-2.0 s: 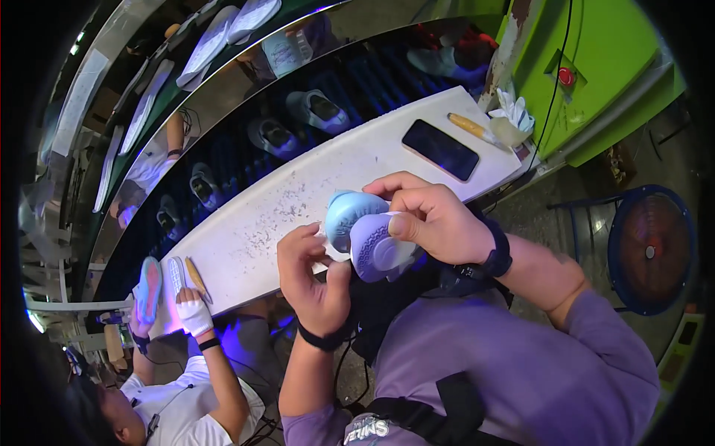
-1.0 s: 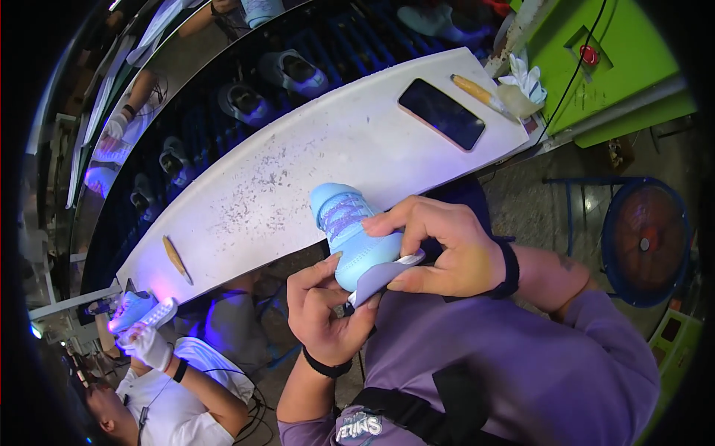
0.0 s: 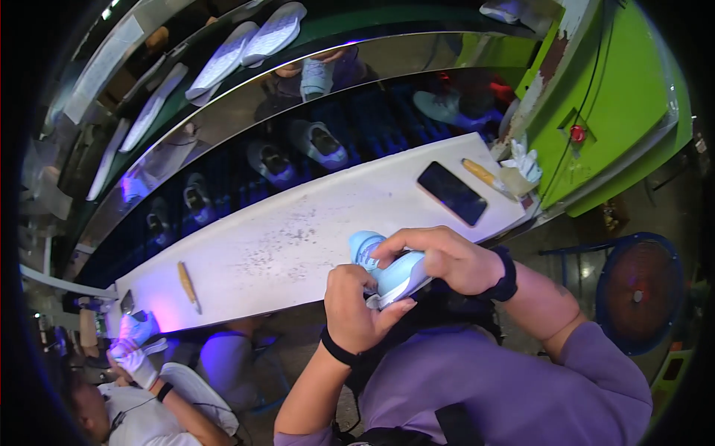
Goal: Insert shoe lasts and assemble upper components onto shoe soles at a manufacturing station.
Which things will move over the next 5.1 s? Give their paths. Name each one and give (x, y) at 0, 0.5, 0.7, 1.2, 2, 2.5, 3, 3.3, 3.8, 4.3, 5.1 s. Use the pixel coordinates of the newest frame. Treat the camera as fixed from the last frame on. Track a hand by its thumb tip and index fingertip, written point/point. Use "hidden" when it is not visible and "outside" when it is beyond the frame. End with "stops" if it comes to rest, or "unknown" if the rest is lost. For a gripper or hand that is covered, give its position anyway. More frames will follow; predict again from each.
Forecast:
light blue shoe upper on last: (382, 263) (351, 295) (362, 289) (340, 294) (352, 252) (367, 276) (361, 293) (364, 293) (341, 311) (321, 306) (323, 219)
white and purple shoe sole: (402, 288) (364, 331) (376, 335) (346, 334) (371, 275) (377, 303) (384, 318) (389, 318) (345, 352) (326, 343) (371, 221)
left hand: (416, 303)/(373, 284) (375, 350)/(338, 317) (385, 356)/(344, 314) (343, 348)/(315, 323) (319, 312)/(314, 278) (365, 313)/(334, 285) (385, 333)/(356, 303) (390, 334)/(360, 303) (350, 367)/(317, 338) (318, 360)/(299, 325) (350, 274)/(291, 194)
right hand: (422, 267)/(381, 262) (382, 335)/(382, 306) (381, 344)/(390, 324) (356, 333)/(363, 305) (396, 244)/(392, 208) (401, 317)/(406, 289) (379, 329)/(400, 303) (376, 329)/(401, 300) (356, 346)/(373, 324) (343, 337)/(350, 316) (383, 193)/(348, 177)

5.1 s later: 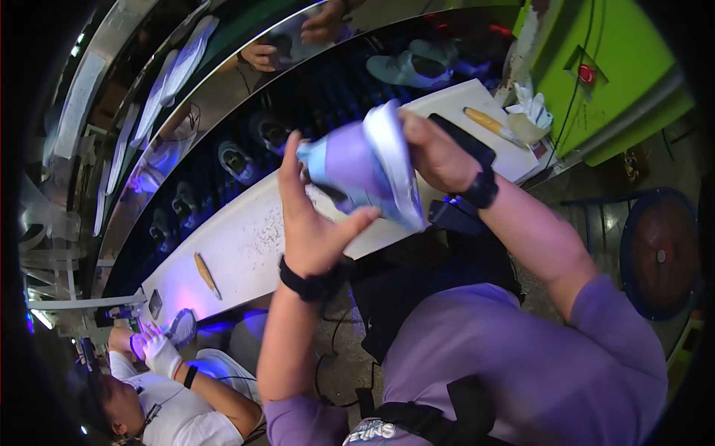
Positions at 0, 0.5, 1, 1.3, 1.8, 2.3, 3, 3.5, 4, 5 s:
light blue shoe upper on last: (346, 167) (332, 173) (337, 193) (338, 189) (413, 179) (374, 237) (382, 232) (393, 227) (376, 256) (372, 239)
white and purple shoe sole: (393, 165) (357, 156) (391, 152) (362, 145) (422, 153) (385, 264) (398, 260) (402, 259) (388, 285) (383, 273)
yellow-handled hand tool: (489, 124) (489, 124) (489, 124) (489, 124) (489, 124) (489, 124) (484, 121) (476, 117) (406, 148) (429, 148)
left hand: (377, 219)/(313, 150) (377, 200)/(329, 151) (347, 203)/(318, 173) (370, 195)/(333, 165) (456, 206)/(401, 158) (382, 273)/(349, 233) (402, 290)/(354, 221) (412, 292)/(357, 206) (407, 287)/(378, 218) (401, 262)/(375, 214)
right hand: (402, 133)/(366, 127) (351, 186)/(321, 110) (396, 138)/(382, 103) (366, 160)/(342, 103) (445, 171)/(408, 102) (416, 244)/(401, 195) (464, 148)/(458, 124) (454, 111)/(445, 91) (386, 153)/(351, 146) (424, 122)/(400, 149)

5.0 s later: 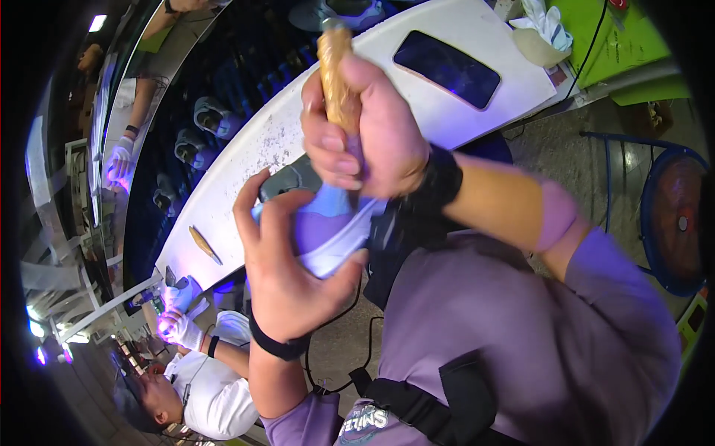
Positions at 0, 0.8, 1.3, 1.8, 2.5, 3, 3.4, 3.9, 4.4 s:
light blue shoe upper on last: (318, 212) (259, 128) hidden hidden hidden hidden hidden hidden hidden
white and purple shoe sole: (341, 245) (308, 138) hidden hidden hidden hidden hidden hidden hidden
yellow-handled hand tool: (341, 106) (477, 39) stops
light blue shoe upper on last: (218, 117) (218, 117) (213, 115) (224, 119) (284, 197) (299, 187) (315, 198) (339, 221) (358, 199)
white and purple shoe sole: hidden (101, 117) (101, 117) (117, 124) (414, 133) (356, 233) (355, 229) (375, 268) (389, 255)
left hand: (344, 249)/(301, 196) (187, 223)/(194, 188) (221, 106)/(206, 125) (209, 120)/(210, 117) (356, 215)/(332, 179) (313, 188)/(289, 165) (345, 265)/(321, 253) (370, 280)/(337, 281) (405, 253)/(358, 260)
right hand: (347, 60)/(316, 107) (334, 168)/(316, 124) unknown

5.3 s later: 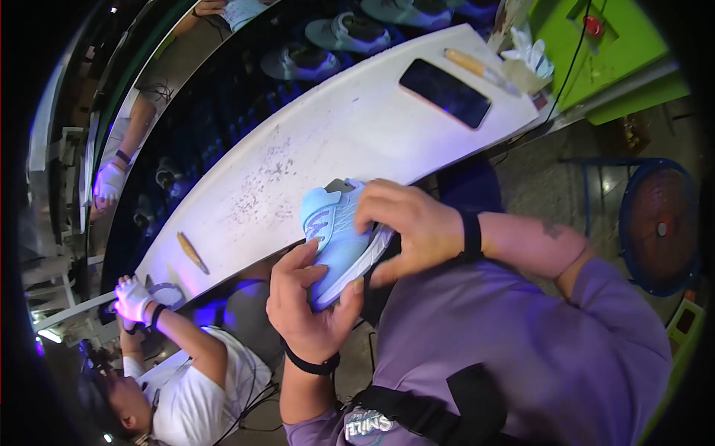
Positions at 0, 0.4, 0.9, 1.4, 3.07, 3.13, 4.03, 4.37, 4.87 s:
light blue shoe upper on last: (338, 236) (356, 220) (313, 229) (308, 209) (299, 164) (298, 156) (296, 229) hidden hidden
white and purple shoe sole: (357, 269) (363, 284) (330, 274) (347, 232) (315, 132) (313, 128) (319, 248) outside hidden
left hand: (368, 280)/(321, 262) (384, 300)/(324, 259) (318, 306)/(282, 272) (305, 265)/(304, 234) (342, 190)/(282, 167) (348, 185)/(284, 162) (302, 268)/(262, 227) (320, 353)/(323, 313) outside/(192, 427)
right hand: (377, 274)/(363, 227) (378, 277)/(391, 259) (351, 254)/(359, 221) (357, 197)/(357, 158) (314, 165)/(257, 105) (315, 147)/(260, 95) (356, 224)/(322, 172) unknown

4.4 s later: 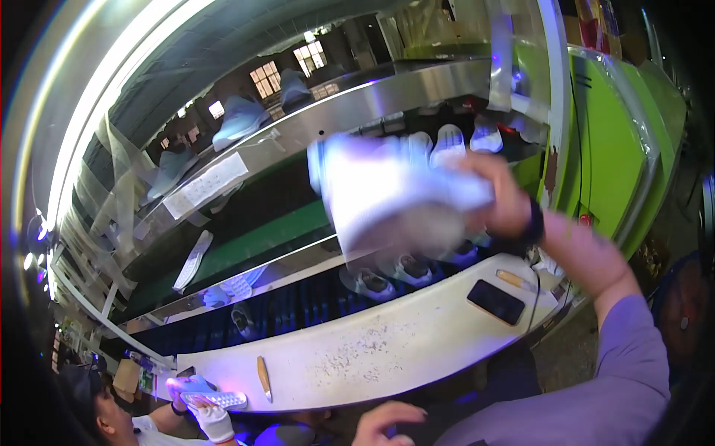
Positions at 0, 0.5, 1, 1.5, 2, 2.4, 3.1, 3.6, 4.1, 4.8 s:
light blue shoe upper on last: (374, 173) (324, 69) (339, 74) (339, 74) (339, 74) (339, 74) (339, 74) (339, 74) (339, 74) hidden
white and purple shoe sole: (400, 212) (330, 87) (345, 86) (345, 86) (345, 86) (345, 86) (345, 86) (345, 86) hidden hidden
light blue shoe upper on last: (409, 270) (409, 270) (409, 270) (409, 270) (409, 270) (409, 270) (385, 272) (403, 366) (394, 363) (485, 324)
white and purple shoe sole: (417, 147) (417, 147) (417, 147) (417, 147) (417, 147) (417, 147) (417, 147) (388, 161) (493, 215) (492, 343)
left hand: (415, 443)/(419, 421) outside unknown
right hand: (453, 226)/(441, 162) (339, 110)/(340, 77) (408, 380)/(400, 365) (418, 390)/(406, 379) (452, 400)/(438, 388) (434, 312)/(429, 295) (403, 283)/(401, 277) (367, 202)/(368, 188) (549, 207)/(540, 197) (499, 345)/(490, 346)

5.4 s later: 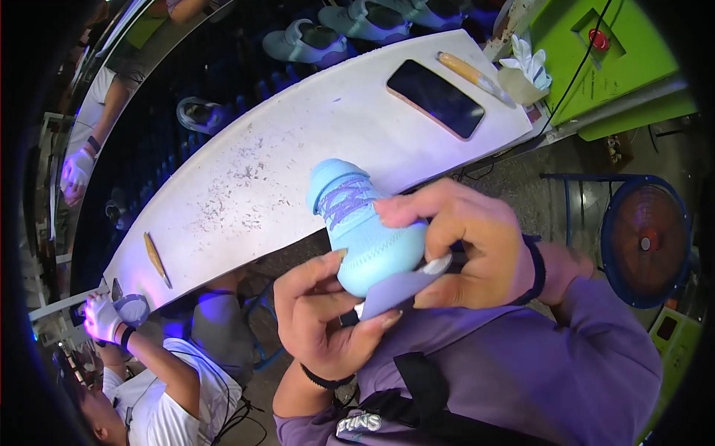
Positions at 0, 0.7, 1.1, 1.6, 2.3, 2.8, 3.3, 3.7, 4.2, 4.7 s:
light blue shoe upper on last: (363, 226) (379, 203) (392, 165) (411, 152) (391, 146) (312, 251) (307, 246) (302, 232) (284, 129) (241, 216)
white and purple shoe sole: (402, 288) (434, 256) (449, 202) (455, 186) (434, 158) (336, 284) (343, 262) (301, 278) (344, 136) (260, 180)
left hand: (398, 310)/(351, 295) (421, 272)/(381, 276) (433, 218)/(399, 212) (425, 212)/(394, 203) (398, 199)/(362, 175) (355, 323)/(287, 289) (331, 316)/(293, 287) (293, 289)/(274, 259) (328, 181)/(254, 108) (291, 235)/(237, 183)
right hand: (413, 304)/(435, 253) (445, 257)/(414, 182) (475, 129)/(430, 152) (499, 145)/(465, 124) (510, 111)/(427, 71) (368, 278)/(344, 237) (342, 283)/(340, 247) (308, 287)/(304, 254) (337, 67)/(284, 71) (274, 232)/(219, 157)

